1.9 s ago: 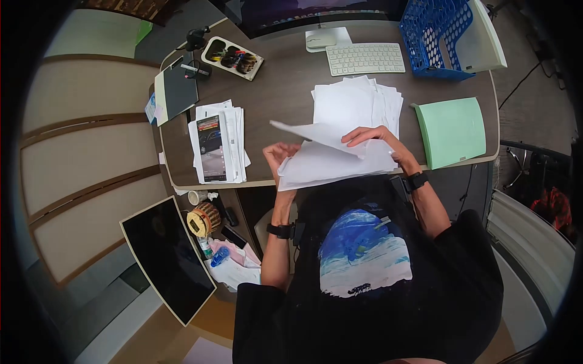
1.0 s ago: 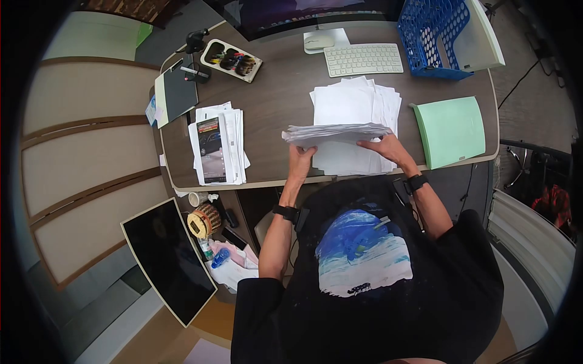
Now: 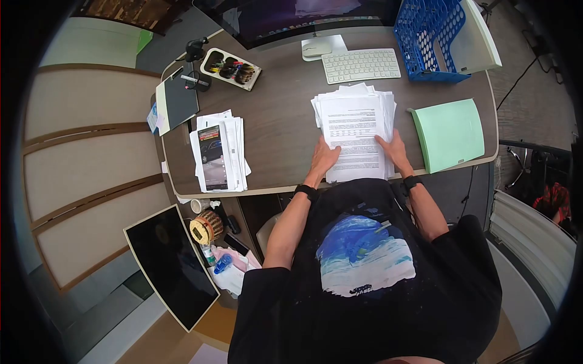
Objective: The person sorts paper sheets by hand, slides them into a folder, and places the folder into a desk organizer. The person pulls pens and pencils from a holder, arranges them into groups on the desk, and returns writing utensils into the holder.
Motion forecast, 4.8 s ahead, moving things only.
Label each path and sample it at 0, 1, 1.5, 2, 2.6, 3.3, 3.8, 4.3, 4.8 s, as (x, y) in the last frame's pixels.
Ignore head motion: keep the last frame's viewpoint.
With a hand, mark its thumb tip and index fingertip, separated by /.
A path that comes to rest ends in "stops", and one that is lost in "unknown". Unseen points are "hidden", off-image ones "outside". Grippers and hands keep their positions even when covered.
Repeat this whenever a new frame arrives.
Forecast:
stack of printed text sheets: (353, 135) (337, 150) (335, 145) (334, 145) (329, 142) (323, 137) (320, 137) (309, 131) (309, 142)
left hand: (337, 145)/(325, 136) (323, 171)/(315, 172) (316, 165)/(321, 168) (319, 154)/(318, 147) (320, 161)/(315, 154) (302, 152)/(284, 135) (303, 150)/(284, 132) (297, 144)/(273, 125) (279, 140)/(259, 134)
right hand: (378, 137)/(391, 129) (369, 166)/(381, 163) (362, 163)/(360, 157) (357, 147)/(356, 147) (351, 156)/(352, 152) (338, 143)/(338, 125) (340, 142)/(337, 127) (329, 139)/(330, 113) (338, 119)/(332, 118)

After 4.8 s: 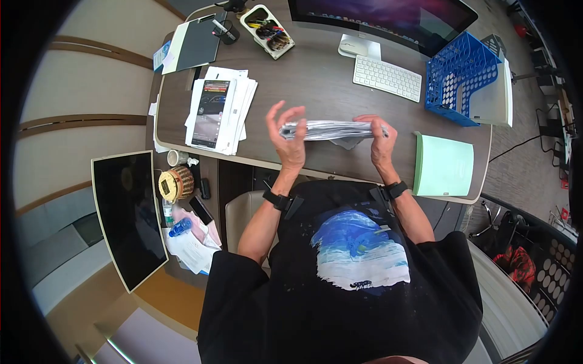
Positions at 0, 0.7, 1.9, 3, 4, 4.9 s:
stack of printed text sheets: (333, 131) (334, 132) (335, 126) (332, 121) (187, 110) (172, 102)
left hand: (307, 117)/(286, 103) (303, 120)/(278, 106) (315, 129)/(299, 116) (276, 136)/(273, 129) (150, 135)/(152, 130) (202, 98)/(188, 92)
right hand: (371, 120)/(361, 116) (364, 122)/(363, 113) (340, 136)/(343, 122) (313, 132)/(324, 116) (89, 121)/(74, 109) (191, 116)/(190, 104)

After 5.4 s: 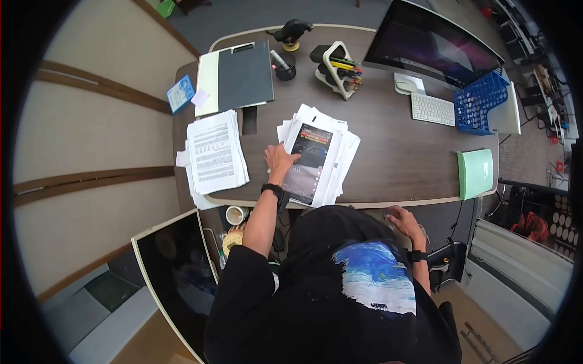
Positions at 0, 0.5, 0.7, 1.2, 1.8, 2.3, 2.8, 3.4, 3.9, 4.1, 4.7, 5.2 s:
paper stack with dark car picture: (316, 158) (324, 160) (320, 161) (330, 162) (341, 158) (354, 151) (348, 165) (347, 168) (347, 164) (343, 164) (350, 161) (342, 164)
left hand: (302, 158)/(287, 144) (305, 160)/(288, 145) (302, 162)/(284, 155) (315, 179)/(314, 165) (322, 167)/(324, 156) (338, 165)/(321, 133) (335, 174)/(314, 135) (325, 150)/(315, 136) (314, 142)/(315, 133) (316, 141)/(310, 127) (319, 141)/(322, 143) (326, 157)/(331, 147)
right hand: (391, 216)/(393, 209) (358, 179)/(360, 174) (345, 179)/(348, 170) (350, 179)/(355, 168) (365, 174)/(365, 169) (376, 165)/(381, 151) (365, 177)/(371, 160) (362, 184)/(362, 165) (366, 172)/(365, 162) (366, 177)/(364, 162) (365, 171)/(363, 164) (366, 168)/(364, 159)

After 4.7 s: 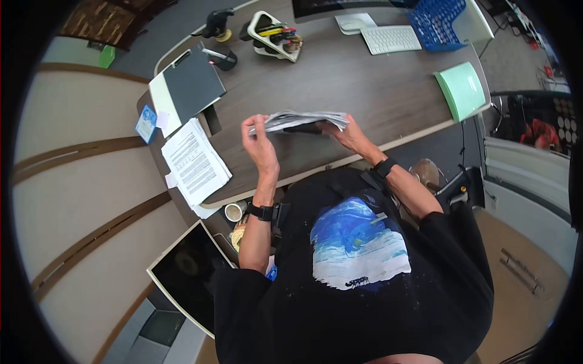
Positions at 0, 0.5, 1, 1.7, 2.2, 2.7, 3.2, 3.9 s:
paper stack with dark car picture: (299, 122) (297, 127) (316, 121) (319, 123) (310, 109) (387, 117) (413, 171) (414, 152)
light green folder: (461, 91) (461, 91) (461, 91) (461, 91) (461, 91) (461, 91) (409, 81) (409, 79)
left hand: (256, 118)/(262, 117) (280, 127)/(281, 116) (290, 126)/(294, 122) (294, 132)/(295, 122) (302, 138)/(295, 131) (360, 114)/(353, 100) (368, 84)/(398, 84) (381, 97)/(391, 86)
right hand: (318, 126)/(316, 120) (319, 123)/(314, 115) (328, 122)/(328, 118) (333, 124)/(332, 117) (338, 118)/(337, 120) (400, 129)/(398, 129) (416, 185)/(416, 184) (418, 167)/(418, 164)

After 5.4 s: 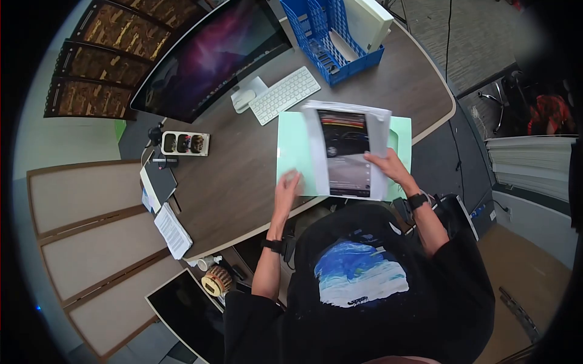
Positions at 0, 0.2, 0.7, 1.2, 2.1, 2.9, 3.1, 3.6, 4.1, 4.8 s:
paper stack with dark car picture: (347, 151) (311, 165) (317, 172) (318, 143) (342, 153) (365, 151) (363, 150) (363, 150) hidden hidden
light green folder: (301, 153) (348, 138) (348, 138) (348, 138) (337, 152) (330, 151) (331, 150) (338, 146) (361, 145) (360, 146)
left hand: (300, 177)/(295, 172) (302, 166)/(291, 148) (302, 162)/(308, 159) (310, 164)/(304, 163) (330, 169)/(328, 168) (351, 149)/(342, 144) (316, 152)/(302, 140) (295, 155)/(296, 159) (384, 168)/(376, 168) (362, 164)/(355, 146)
right hand: (366, 157)/(367, 154) (343, 162)/(337, 153) (338, 162)/(329, 154) (338, 147)/(336, 142) (388, 162)/(405, 149) (383, 159)/(399, 147) (384, 159)/(399, 149) (387, 153)/(396, 150) (393, 150)/(382, 155) (380, 154)/(382, 153)

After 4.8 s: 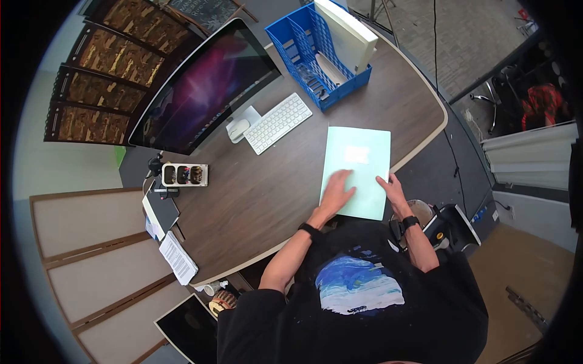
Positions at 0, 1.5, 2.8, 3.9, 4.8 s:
light green folder: (356, 172) (313, 26) (328, 63) stops
left hand: (358, 190)/(351, 172) (312, 287)/(314, 284) (320, 300)/(316, 295) (213, 286)/(215, 286) (276, 322)/(272, 319)
right hand: (377, 177)/(380, 175) (334, 57)/(341, 49) (343, 189)/(345, 180) (306, 253)/(310, 252) (360, 293)/(360, 292)

